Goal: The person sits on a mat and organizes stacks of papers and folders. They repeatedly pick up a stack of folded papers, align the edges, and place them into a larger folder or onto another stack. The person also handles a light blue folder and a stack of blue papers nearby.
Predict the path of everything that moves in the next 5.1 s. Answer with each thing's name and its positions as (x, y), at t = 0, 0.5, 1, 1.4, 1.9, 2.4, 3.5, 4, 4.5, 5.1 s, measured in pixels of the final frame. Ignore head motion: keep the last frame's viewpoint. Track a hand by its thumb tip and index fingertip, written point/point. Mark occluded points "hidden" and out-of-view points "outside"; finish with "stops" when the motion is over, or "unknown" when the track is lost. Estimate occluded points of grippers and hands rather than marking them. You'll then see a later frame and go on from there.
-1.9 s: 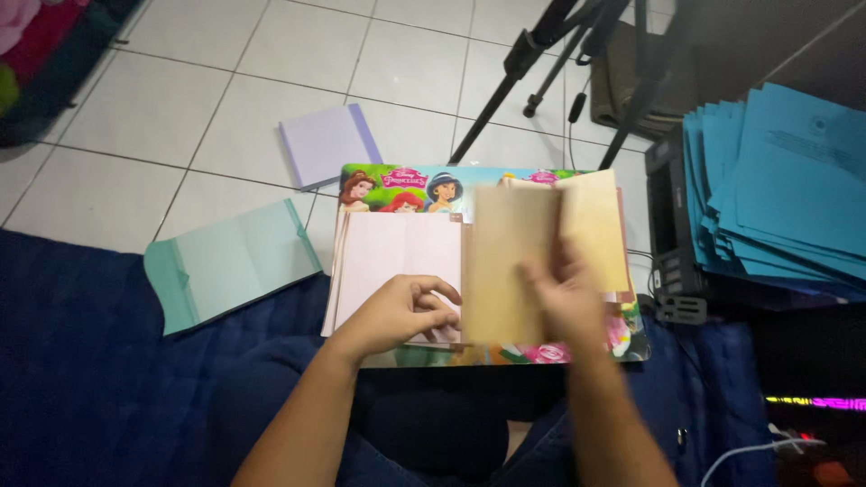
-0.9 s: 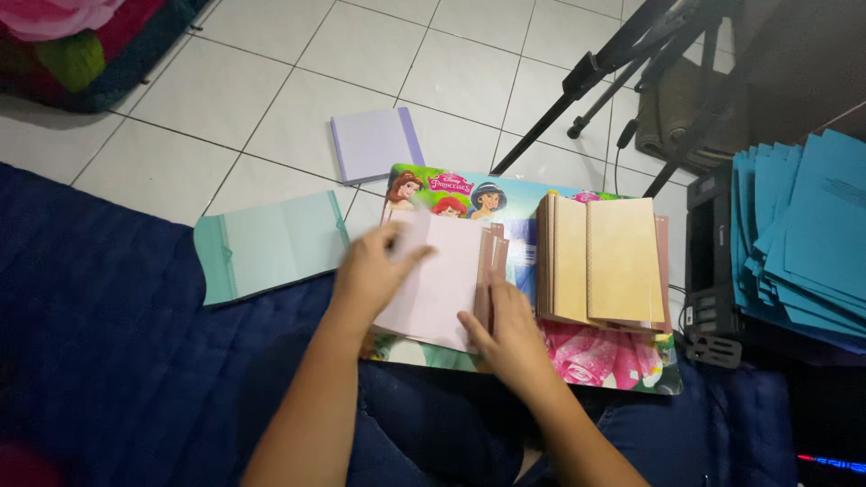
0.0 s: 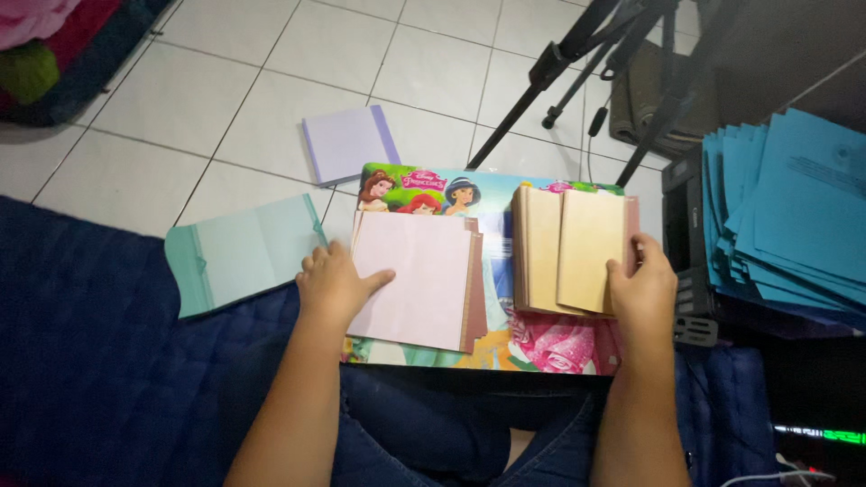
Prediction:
yellow and pink folding card: (411, 280) (418, 276) (421, 264) (442, 274) (533, 265) (455, 299) (500, 369) (497, 257) (507, 310) (619, 235)
yellow and pink folding card: hidden hidden hidden (363, 278) (402, 256) (445, 208) hidden hidden hidden hidden
left hand: (397, 274)/(340, 257) (369, 244)/(360, 245) (374, 242)/(356, 237) (382, 245)/(392, 254) (394, 250)/(360, 193) (453, 270)/(446, 252) (462, 364)/(468, 361) (433, 277)/(447, 261) (449, 294)/(452, 303) (362, 231)/(354, 221)
right hand: (612, 261)/(633, 235) (472, 315)/(495, 263) (457, 301)/(502, 242) (477, 283)/(492, 260) (549, 272)/(556, 254) (494, 279)/(479, 267) (559, 362)/(528, 349) (643, 303)/(609, 254) (589, 265)/(562, 251) (624, 266)/(631, 268)

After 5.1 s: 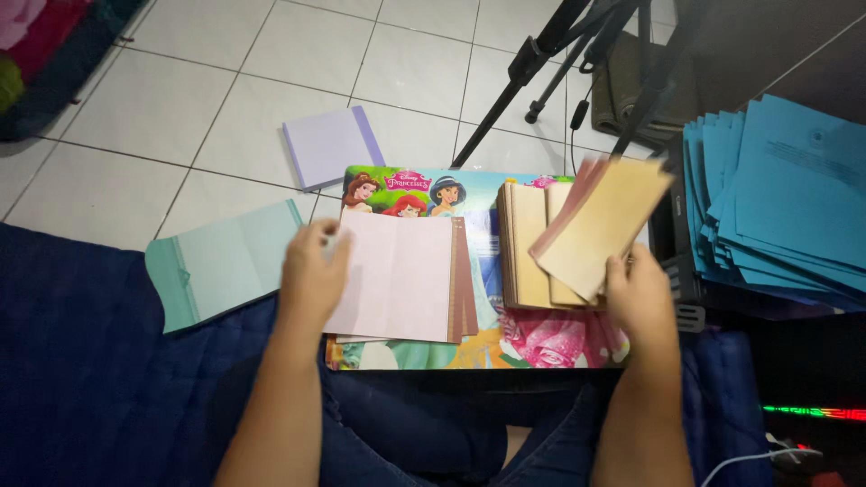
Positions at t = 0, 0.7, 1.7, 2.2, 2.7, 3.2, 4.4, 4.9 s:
yellow and pink folding card: (605, 227) (593, 242) (593, 242) (593, 242) (593, 242) hidden hidden hidden
yellow and pink folding card: (392, 277) (417, 270) (446, 286) (443, 352) (472, 336) (597, 242) stops
yellow and pink folding card: hidden hidden (377, 254) (377, 254) (377, 254) (377, 254) (315, 335) outside
left hand: (347, 235)/(338, 226) (363, 248)/(353, 250) (416, 273)/(427, 250) (430, 345)/(433, 337) (369, 345)/(410, 332) (363, 276)/(325, 262) (324, 264)/(320, 252) (389, 441)/(252, 401)
right hand: (611, 258)/(618, 260) (479, 312)/(499, 255) (462, 297)/(469, 283) (440, 345)/(427, 310) (553, 349)/(518, 321) (620, 254)/(651, 231) (438, 455)/(425, 445) (530, 434)/(523, 430)

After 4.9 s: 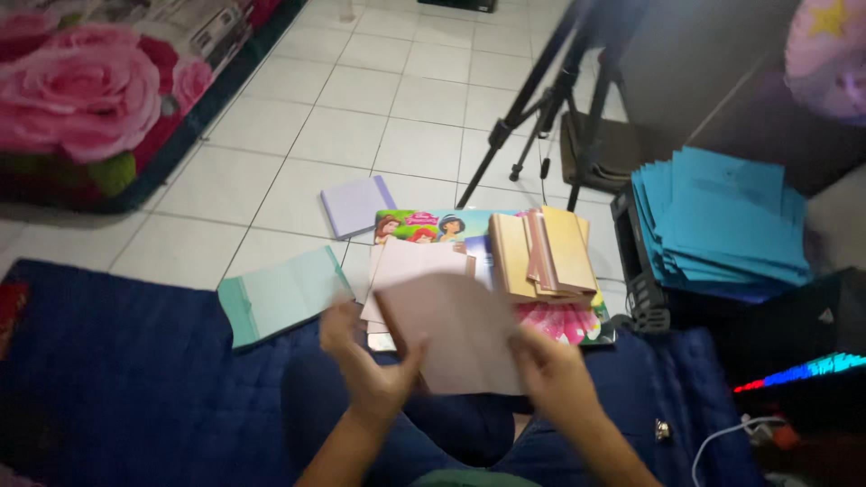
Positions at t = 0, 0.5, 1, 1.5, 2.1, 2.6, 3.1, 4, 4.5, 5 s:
yellow and pink folding card: (453, 334) (531, 363) (566, 237) (562, 237) (560, 242) (560, 242) hidden hidden hidden hidden
yellow and pink folding card: hidden (431, 286) (431, 286) (412, 285) (449, 352) (466, 344) (581, 217) (554, 244) (554, 244) hidden
yellow and pink folding card: hidden hidden hidden hidden (409, 280) (409, 280) (409, 280) (436, 279) (437, 333) (590, 232)
left hand: (425, 341)/(349, 308) (481, 356)/(480, 352) (411, 289)/(390, 278) (384, 290)/(378, 287) (455, 358)/(463, 351) (462, 333)/(452, 311) (391, 283)/(377, 278) (400, 295)/(422, 292) (451, 335)/(444, 341) (387, 272)/(369, 265)
right hand: (514, 347)/(510, 348) (527, 386)/(513, 356) (582, 248)/(584, 245) (551, 268)/(573, 249) (476, 391)/(451, 333) (483, 315)/(480, 331) (593, 238)/(592, 243) (452, 295)/(455, 282) (472, 344)/(451, 329) (619, 243)/(615, 242)

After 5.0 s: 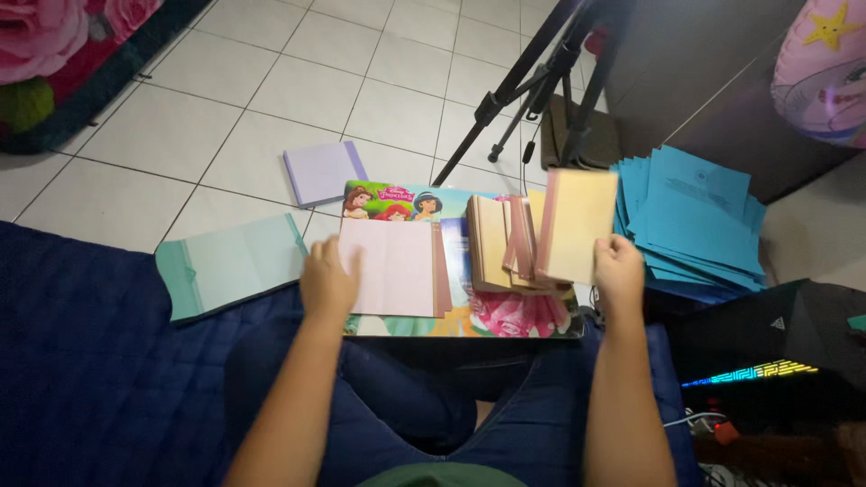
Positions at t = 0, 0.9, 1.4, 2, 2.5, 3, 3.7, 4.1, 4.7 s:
yellow and pink folding card: (578, 226) (541, 243) (541, 243) (541, 243) hidden hidden hidden hidden hidden
yellow and pink folding card: (388, 268) (388, 267) (408, 306) (400, 287) (557, 213) (544, 237) stops
left hand: (359, 251)/(339, 242) (359, 262)/(350, 260) (395, 281)/(413, 278) (402, 285)/(412, 273) (366, 260)/(338, 248) (365, 272)/(326, 253) (356, 268)/(332, 250) (357, 269)/(344, 263) (312, 244)/(319, 244)
right hand: (602, 238)/(597, 237) (419, 313)/(441, 283) (472, 298)/(460, 286) (441, 303)/(448, 273) (583, 250)/(578, 257) (439, 300)/(455, 274) (411, 317)/(425, 294) (417, 322)/(427, 304) (436, 299)/(437, 294)

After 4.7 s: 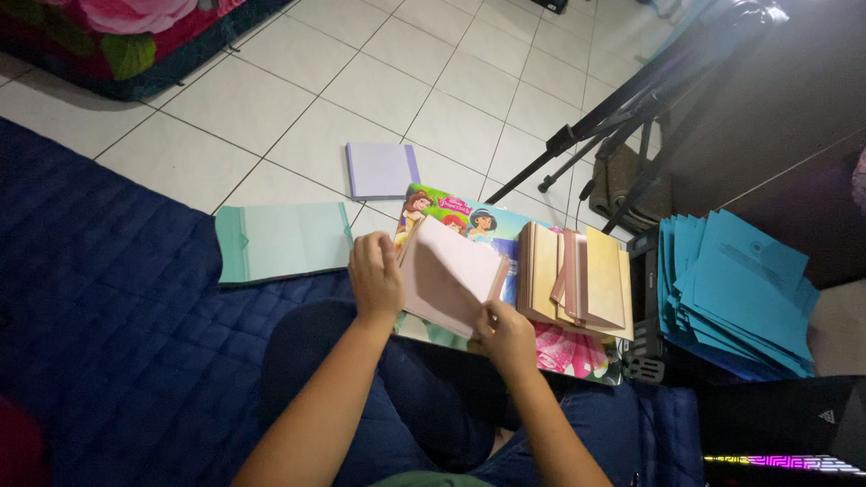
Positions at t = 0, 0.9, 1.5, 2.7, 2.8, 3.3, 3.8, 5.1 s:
yellow and pink folding card: (453, 271) (457, 366) (575, 265) (605, 286) stops
yellow and pink folding card: hidden (450, 274) (450, 274) (447, 273) (449, 276) (450, 275) (453, 284) (489, 275)
left hand: (385, 239)/(387, 240) (439, 340)/(454, 336) (393, 243)/(398, 252) (409, 270)/(402, 248) (415, 267)/(400, 248) (456, 268)/(450, 267) (437, 272)/(443, 258) (431, 255)/(433, 261)
right hand: (483, 316)/(485, 312) (471, 377)/(463, 354) (608, 294)/(607, 289) (462, 326)/(477, 304) (462, 326)/(477, 305) (469, 288)/(461, 257) (488, 294)/(492, 255) (574, 273)/(563, 239)

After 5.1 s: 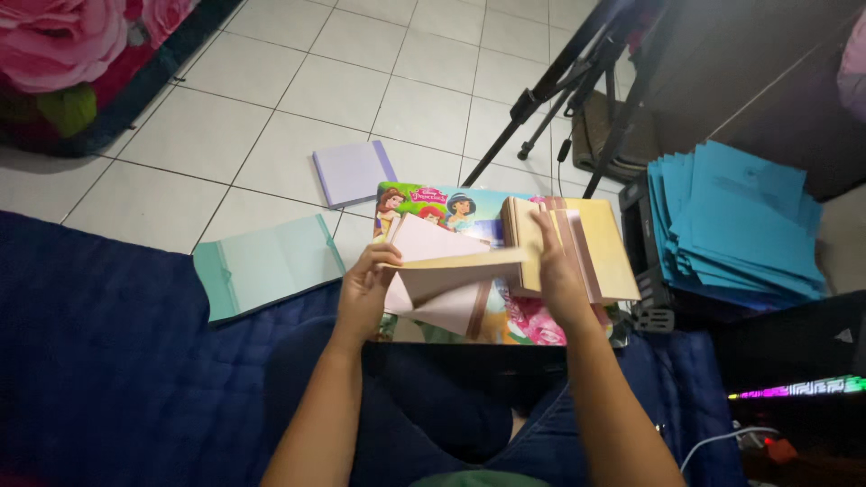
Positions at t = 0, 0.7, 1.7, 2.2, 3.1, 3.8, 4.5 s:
yellow and pink folding card: (457, 272) (419, 399) (449, 318) (600, 252) (585, 254) stops
yellow and pink folding card: hidden (420, 265) (420, 265) (420, 265) (385, 282) (436, 313) (430, 309)
left hand: (400, 260)/(402, 265) (432, 326)/(427, 301) (397, 268)/(398, 275) (404, 288)/(371, 270) (378, 278)/(364, 263) (443, 301)/(424, 266) (434, 284)/(432, 274)
right hand: (547, 251)/(533, 215) (441, 337)/(443, 327) (514, 330)/(501, 324) (634, 275)/(648, 267) (445, 329)/(449, 324) (511, 305)/(494, 280) (458, 305)/(466, 269)

